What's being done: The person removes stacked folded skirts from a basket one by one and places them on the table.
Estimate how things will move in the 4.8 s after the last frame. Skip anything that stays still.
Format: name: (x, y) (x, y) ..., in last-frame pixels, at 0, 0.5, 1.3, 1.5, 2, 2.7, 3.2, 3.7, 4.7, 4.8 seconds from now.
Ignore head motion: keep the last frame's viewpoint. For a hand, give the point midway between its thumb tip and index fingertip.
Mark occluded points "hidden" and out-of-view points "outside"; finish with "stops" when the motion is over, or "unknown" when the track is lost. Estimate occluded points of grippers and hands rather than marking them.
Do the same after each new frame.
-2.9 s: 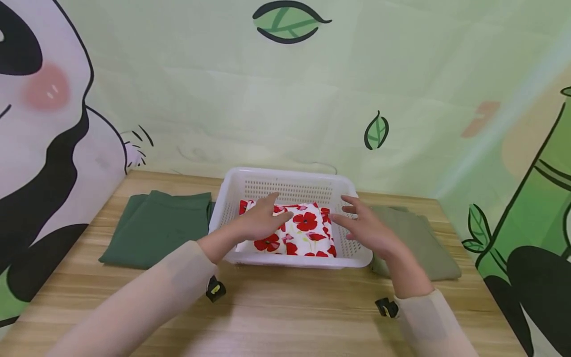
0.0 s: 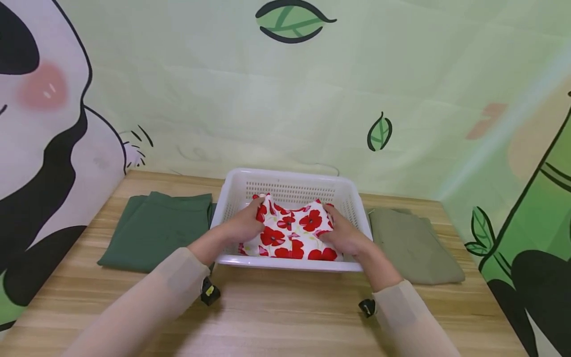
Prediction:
folded white skirt with red poppy print: (293, 232) (293, 229) (294, 220) (292, 217) (292, 216) (292, 225) (291, 236) (290, 249) (292, 282) (292, 287)
left hand: (264, 209) (268, 210) (266, 202) (265, 198) (264, 197) (259, 202) (254, 212) (252, 221) (252, 246) (251, 252)
right hand: (313, 217) (315, 213) (319, 204) (320, 202) (322, 201) (323, 205) (326, 212) (324, 223) (330, 248) (329, 254)

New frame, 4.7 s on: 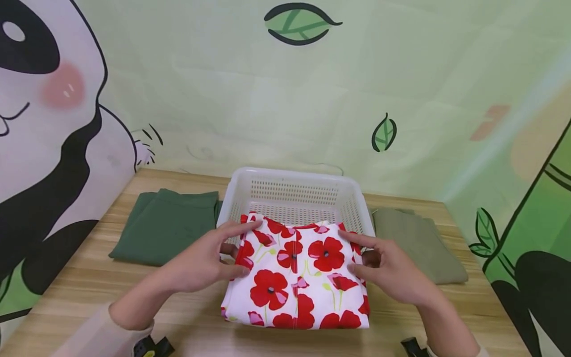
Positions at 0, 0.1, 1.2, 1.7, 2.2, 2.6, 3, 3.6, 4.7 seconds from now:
folded white skirt with red poppy print: (296, 276) (296, 281) (295, 309) (294, 314) stops
left hand: (257, 241) (257, 247) (254, 275) (254, 281) (255, 288) (256, 285) (257, 285) (257, 287) (220, 274)
right hand: (334, 245) (333, 250) (331, 284) (329, 288) (326, 293) (325, 290) (325, 291) (325, 293) (359, 279)

